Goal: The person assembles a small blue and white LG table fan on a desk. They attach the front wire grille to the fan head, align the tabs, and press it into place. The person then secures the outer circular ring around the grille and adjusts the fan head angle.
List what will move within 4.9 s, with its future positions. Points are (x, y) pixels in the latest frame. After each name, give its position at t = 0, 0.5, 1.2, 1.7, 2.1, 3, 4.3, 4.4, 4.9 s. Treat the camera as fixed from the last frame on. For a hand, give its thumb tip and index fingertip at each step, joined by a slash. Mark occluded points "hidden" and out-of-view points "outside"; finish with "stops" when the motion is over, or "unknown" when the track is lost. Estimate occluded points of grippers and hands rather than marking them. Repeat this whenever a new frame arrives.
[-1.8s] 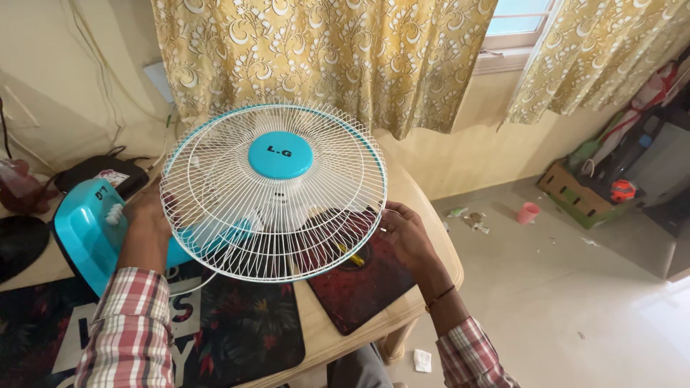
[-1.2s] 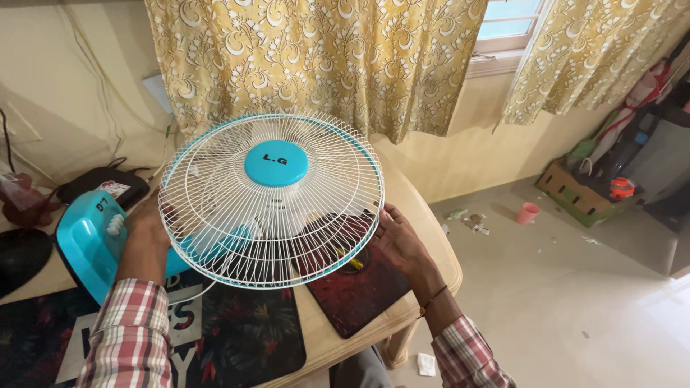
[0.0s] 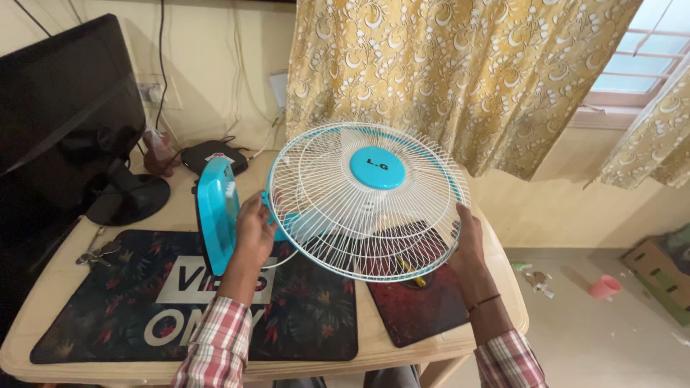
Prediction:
blue plastic grille ring: (365, 203) (366, 211) (365, 227) (364, 231) (367, 234) (373, 249) (370, 249) (370, 250) (374, 241)
left hand: (256, 199)/(265, 191) (263, 219)/(264, 215) (274, 239)/(276, 236) (272, 235)/(273, 238) (273, 247)/(280, 246) (278, 277)/(291, 271) (350, 298)/(348, 281) (353, 296)/(353, 278) (373, 284)/(372, 274)
right hand: (460, 206)/(445, 204) (461, 204)/(445, 204) (466, 199)/(462, 204) (459, 204)/(451, 203) (463, 209)/(459, 207) (485, 216)/(473, 220) (370, 306)/(370, 287) (375, 302)/(373, 284) (393, 282)/(387, 269)

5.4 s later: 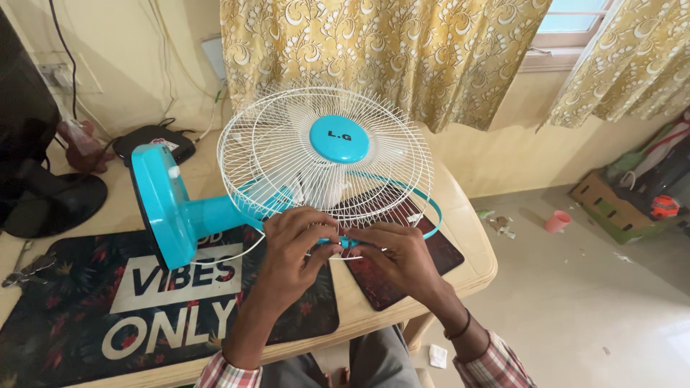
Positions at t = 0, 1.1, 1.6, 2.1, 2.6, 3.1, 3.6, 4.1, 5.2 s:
left hand: (341, 250)/(334, 238) (338, 245)/(342, 238) (341, 219)/(339, 217) (342, 240)/(344, 232) (347, 227)/(340, 226) (356, 216)/(341, 221) (343, 223)/(340, 217) (317, 220)/(313, 216) (252, 256)/(242, 253)
right hand: (357, 251)/(347, 230) (359, 244)/(352, 229) (359, 243)/(350, 226) (362, 240)/(355, 224) (358, 238)/(353, 224) (361, 233)/(355, 219) (359, 226)/(354, 211) (355, 220)/(348, 205) (348, 226)/(343, 211)

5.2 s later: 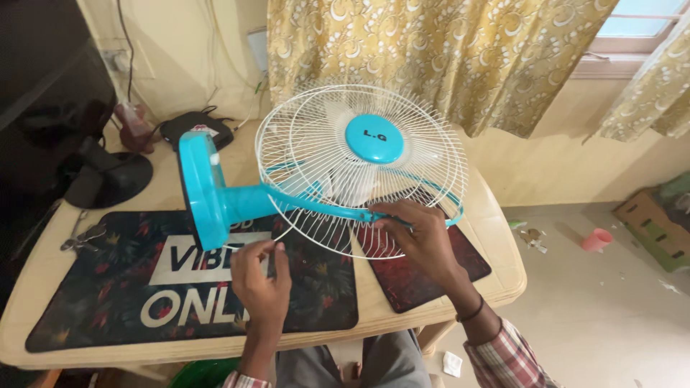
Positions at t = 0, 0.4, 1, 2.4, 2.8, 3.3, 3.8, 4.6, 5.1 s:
blue plastic grille ring: (362, 194) (362, 194) (365, 189) (363, 190) (361, 190) (351, 195) (349, 200) (352, 216) (359, 224)
left hand: (281, 243)/(272, 240) (363, 222)/(370, 199) (368, 216)/(380, 194) (384, 229)/(395, 197) (385, 216)/(386, 198) (354, 207)/(357, 189) (348, 221)/(352, 203) (356, 274)/(362, 259) (283, 256)/(276, 257)
right hand: (378, 223)/(373, 208) (381, 220)/(391, 210) (389, 214)/(387, 200) (403, 211)/(401, 206) (397, 213)/(402, 205) (334, 308)/(334, 301) (313, 270)/(311, 266) (467, 196)/(446, 206) (463, 211)/(459, 211)

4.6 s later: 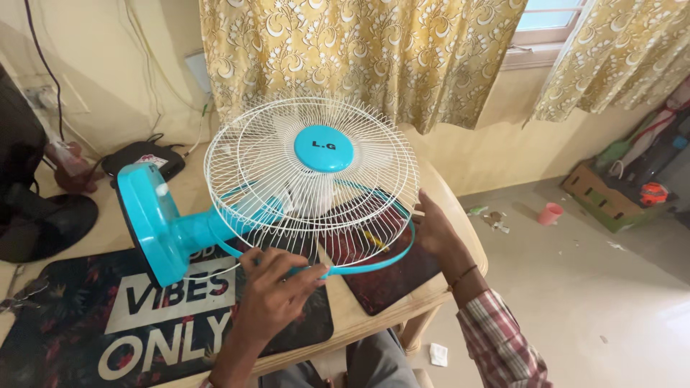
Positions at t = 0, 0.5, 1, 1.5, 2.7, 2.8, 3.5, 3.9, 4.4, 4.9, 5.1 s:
blue and white table fan: (243, 219) (243, 219) (243, 219) (243, 219) (243, 219) (243, 219) (232, 171) (229, 171) (237, 161) (242, 159) (243, 160)
white wire front grille with blue LG cap: (320, 154) (320, 154) (320, 154) (320, 154) (320, 154) (320, 154) (321, 153) (319, 151) (314, 139) stops
blue plastic grille ring: (315, 227) (324, 234) (334, 231) (328, 224) (321, 220) (318, 214) (313, 191) (316, 178) (311, 184) stops
left hand: (321, 286)/(324, 270) (242, 280)/(238, 282) (227, 276)/(215, 256) (222, 256)/(234, 250) (199, 210)/(210, 208) (195, 207)/(205, 205) (203, 181)/(221, 184) (195, 180)/(207, 173) (193, 163)/(201, 158) (195, 152)/(204, 151) (195, 155)/(203, 154)
right hand: (425, 192)/(408, 203) (425, 206)/(421, 206) (434, 195)/(426, 194) (428, 200)/(429, 198) (411, 120)/(415, 121) (406, 117)/(407, 119) (407, 129)/(387, 141) (397, 131)/(384, 136) (389, 119)/(382, 126) (381, 109)/(373, 115) (378, 112)/(371, 118)

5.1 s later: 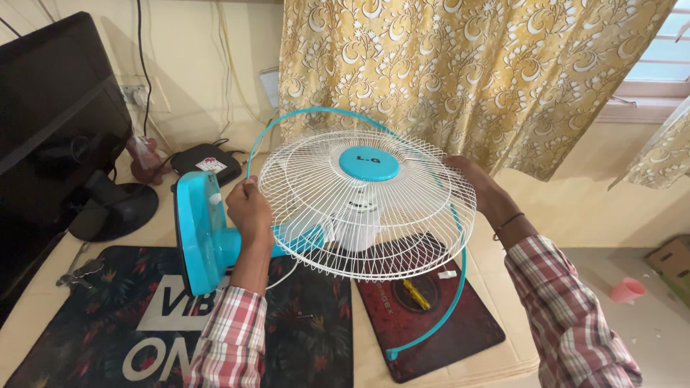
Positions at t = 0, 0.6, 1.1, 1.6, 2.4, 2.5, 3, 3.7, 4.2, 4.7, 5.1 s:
blue and white table fan: (295, 236) (289, 251) (291, 250) (294, 244) (288, 252) (287, 257) (290, 265) (286, 248) stops
white wire front grille with blue LG cap: (369, 178) (367, 202) (370, 202) (368, 188) (373, 210) (371, 219) (377, 247) (371, 250) (370, 253) (378, 247) (380, 248)
blue plastic grille ring: (358, 223) (356, 228) (354, 238) (357, 243) (351, 259) (350, 265) (354, 277) (355, 260) (354, 262) (358, 261) (363, 274)
left hand: (249, 180)/(257, 178) (242, 205)/(248, 198) (240, 208)/(251, 204) (242, 188)/(252, 188) (231, 266)/(235, 254) (236, 291)/(240, 274) (239, 298)/(244, 280) (240, 269)/(243, 252) (240, 274)/(245, 259) (250, 274)/(251, 258) (250, 284)/(252, 264)
right hand: (447, 160)/(437, 165) (463, 190)/(457, 184) (469, 190)/(461, 185) (460, 177)/(448, 183) (471, 205)/(457, 213) (470, 210)/(462, 216) (466, 268)/(477, 240) (480, 259)/(491, 241) (474, 265)/(494, 243) (477, 258)/(490, 246) (481, 252)/(477, 252)

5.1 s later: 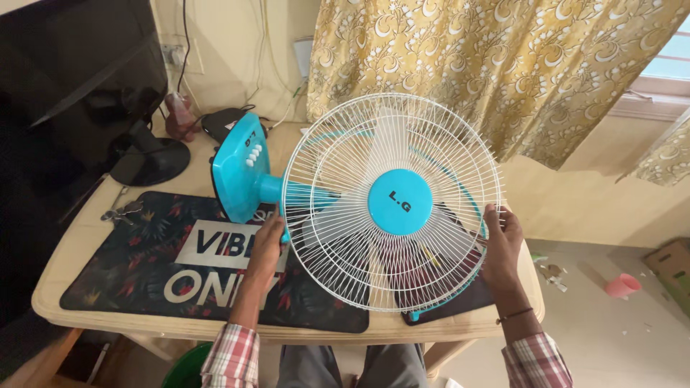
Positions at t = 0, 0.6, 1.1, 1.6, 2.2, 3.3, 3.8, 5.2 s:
right hand: (492, 206)/(487, 209) (494, 209)/(493, 210) (499, 204)/(493, 210) (498, 203)/(490, 211) (500, 198)/(492, 205) (501, 200)/(500, 197) (501, 199)/(497, 192) (497, 201)/(492, 195)

